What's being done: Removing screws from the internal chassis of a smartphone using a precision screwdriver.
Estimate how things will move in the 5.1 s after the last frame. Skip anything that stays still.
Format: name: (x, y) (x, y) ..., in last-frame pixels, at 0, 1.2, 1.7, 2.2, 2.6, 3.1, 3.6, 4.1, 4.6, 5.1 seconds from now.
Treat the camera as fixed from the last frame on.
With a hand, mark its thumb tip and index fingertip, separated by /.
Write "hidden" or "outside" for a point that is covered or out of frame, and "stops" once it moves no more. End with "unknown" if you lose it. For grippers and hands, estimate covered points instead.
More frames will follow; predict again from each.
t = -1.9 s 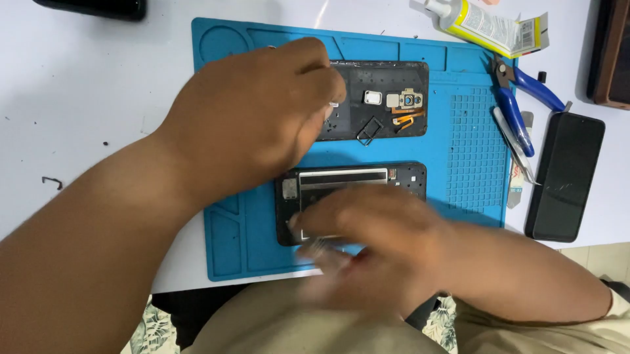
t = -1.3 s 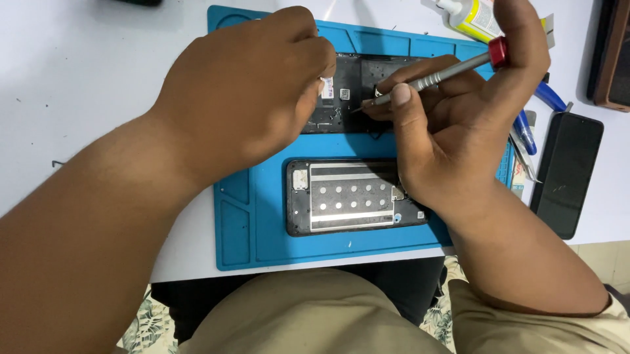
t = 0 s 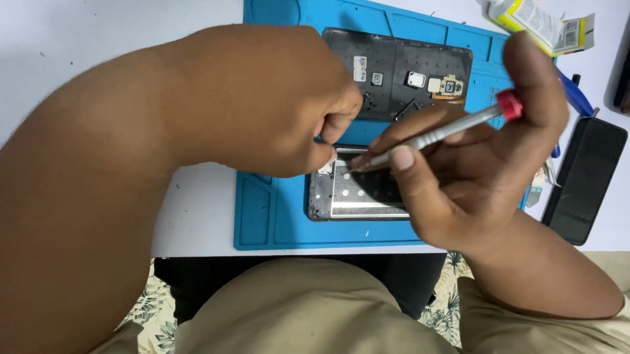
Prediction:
silver precision screwdriver with red cap: (433, 136) (406, 147) (404, 157) (373, 202) (367, 198) (362, 196) (376, 185) (520, 50) (469, 69) (477, 76)
left hand: (312, 147)/(306, 154) (311, 169)/(303, 154) (306, 157)/(300, 152) (314, 157)/(295, 149) (311, 160)/(307, 157) (313, 164)/(307, 155) (307, 162)/(303, 155) (326, 168)/(301, 154) (328, 139)/(298, 144) (334, 111)/(337, 94)
right hand: (403, 151)/(521, 57) (381, 158)/(462, 87) (381, 165)/(456, 107) (370, 210)/(387, 199) (354, 213)/(375, 213) (345, 209)/(368, 209) (367, 201)/(402, 164) (495, 51)/(575, 17) (436, 70)/outside (450, 76)/outside

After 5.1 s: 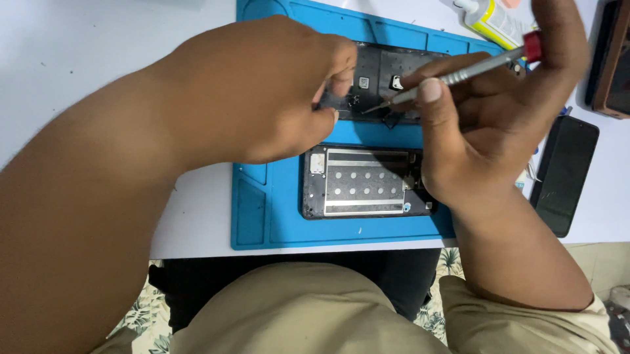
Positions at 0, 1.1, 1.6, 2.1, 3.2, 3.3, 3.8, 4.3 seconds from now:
silver precision screwdriver with red cap: (453, 79) (387, 118) (378, 134) (353, 156) (341, 155) (338, 155) (338, 151) (328, 148)
left hand: (324, 114)/(326, 98) (277, 134)/(277, 156) (290, 133)/(262, 144) (280, 144)/(284, 155) (260, 133)/(278, 162) (267, 133)/(260, 146) (274, 140)/(288, 159) (281, 141)/(291, 155)
right hand: (429, 79)/(539, 3) (365, 125)/(460, 50) (356, 147)/(430, 92) (352, 165)/(398, 134) (325, 171)/(350, 146) (329, 174)/(349, 145) (321, 166)/(354, 143) (352, 164)/(346, 148)

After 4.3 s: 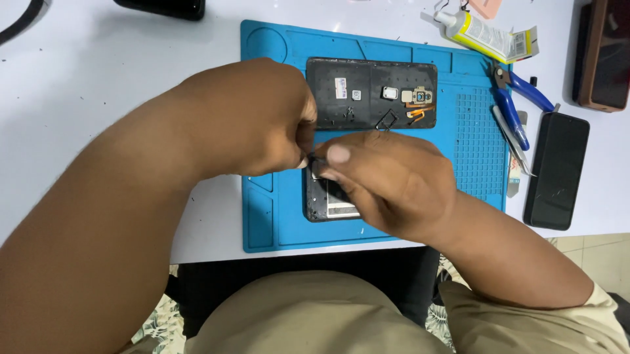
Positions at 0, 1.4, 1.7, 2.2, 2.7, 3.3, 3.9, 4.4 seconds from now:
silver precision screwdriver with red cap: (321, 155) (506, 65) (508, 64) (527, 72) (535, 82) (528, 83) (533, 84) (541, 84)
left hand: (281, 153)/(291, 165) (369, 108)/(362, 116) (389, 108)/(387, 93) (402, 91)/(397, 67) (408, 98)/(408, 76) (405, 95)/(404, 74) (410, 96)/(408, 73) (412, 93)/(410, 75)
right hand: (343, 169)/(334, 155) (484, 52)/(610, 8) (485, 57)/(599, 16) (501, 64)/(614, 24) (502, 91)/(587, 59) (505, 90)/(562, 63) (519, 86)/(551, 63) (533, 68)/(543, 52)

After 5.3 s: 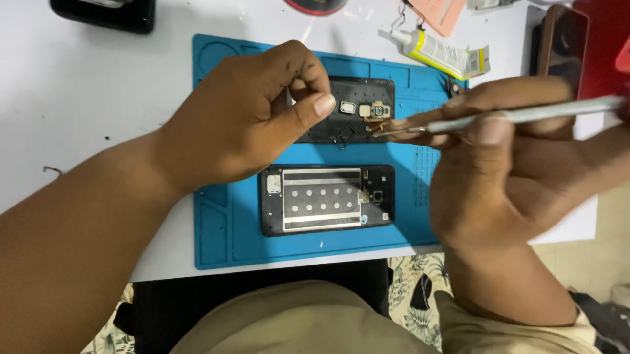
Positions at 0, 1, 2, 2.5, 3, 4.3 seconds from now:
silver precision screwdriver with red cap: (512, 116) (453, 154) (443, 168) (438, 162) (433, 167) (428, 166)
left hand: (324, 106)/(317, 105) (306, 189)/(299, 172) (310, 188)/(302, 171) (305, 121)/(308, 115) (293, 123)/(299, 116) (321, 134)/(325, 129)
right hand: (495, 119)/(473, 103) (435, 154)/(524, 122) (410, 172)/(470, 161) (422, 176)/(475, 143) (404, 173)/(453, 159) (412, 175)/(444, 158)

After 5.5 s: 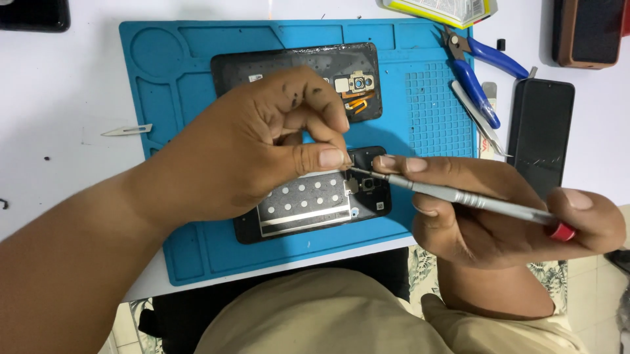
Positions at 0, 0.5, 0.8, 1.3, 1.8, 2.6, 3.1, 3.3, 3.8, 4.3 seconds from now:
silver precision screwdriver with red cap: (461, 199) (455, 197) (452, 197) (452, 197) (478, 156) (439, 156) (438, 154) (437, 158) (440, 153) (443, 151)
left hand: (344, 159)/(341, 133) (344, 160)/(345, 134) (342, 159)/(345, 130) (344, 157)/(345, 127) (332, 140)/(326, 138) (317, 124)/(313, 122) (254, 95)/(270, 88) (255, 112)/(255, 104) (228, 107)/(258, 99) (239, 95)/(257, 104)
right hand: (546, 189)/(401, 177) (544, 193)/(405, 170) (537, 192)/(401, 171) (548, 190)/(400, 171) (446, 150)/(554, 119) (410, 144)/(475, 124) (429, 168)/(486, 119) (412, 165)/(467, 131) (416, 163)/(472, 124) (431, 167)/(484, 118)

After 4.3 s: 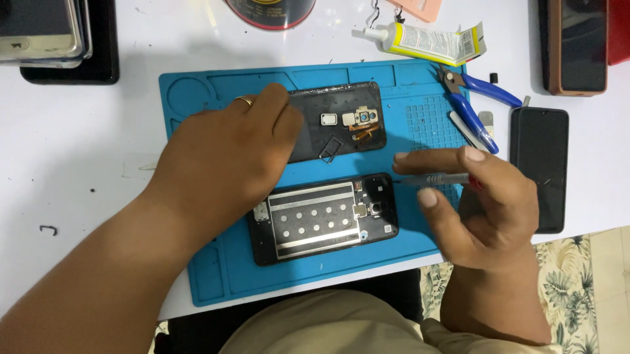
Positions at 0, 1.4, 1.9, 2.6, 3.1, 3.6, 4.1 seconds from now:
silver precision screwdriver with red cap: (437, 179) (428, 191) (430, 191) (435, 190) (454, 188) (463, 197) (450, 178)
left hand: (255, 131)/(272, 139) (254, 135)/(278, 145) (250, 152)/(281, 145) (281, 142)/(283, 150) (301, 136)/(295, 147) (329, 151)/(325, 181) (333, 164)/(328, 203)
right hand: (429, 193)/(468, 151) (408, 200)/(453, 175) (411, 200)/(454, 175) (416, 194)/(467, 166) (421, 188)/(521, 153) (450, 184)/(556, 166) (434, 189)/(549, 170)

